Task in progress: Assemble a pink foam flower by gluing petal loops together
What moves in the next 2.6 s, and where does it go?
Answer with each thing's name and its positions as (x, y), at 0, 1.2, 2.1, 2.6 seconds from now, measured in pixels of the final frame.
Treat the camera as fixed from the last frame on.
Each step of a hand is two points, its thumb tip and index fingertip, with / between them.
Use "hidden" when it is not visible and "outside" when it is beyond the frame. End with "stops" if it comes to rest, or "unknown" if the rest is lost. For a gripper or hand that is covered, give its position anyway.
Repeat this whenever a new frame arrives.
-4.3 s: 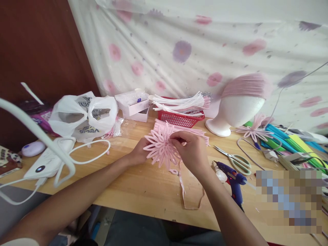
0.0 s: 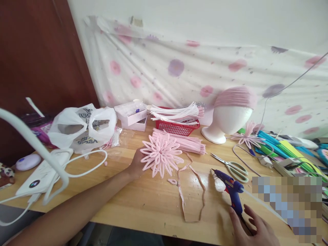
blue hot glue gun: (231, 187) (202, 181) (182, 174) (181, 175)

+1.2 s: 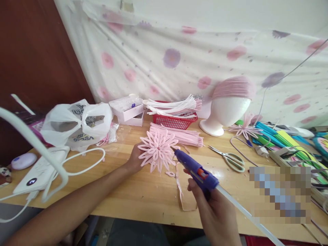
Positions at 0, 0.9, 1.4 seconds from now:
blue hot glue gun: (198, 173) (178, 167) (177, 168)
right hand: (191, 180)/(190, 182) (175, 172)/(175, 166) (175, 173)/(176, 167)

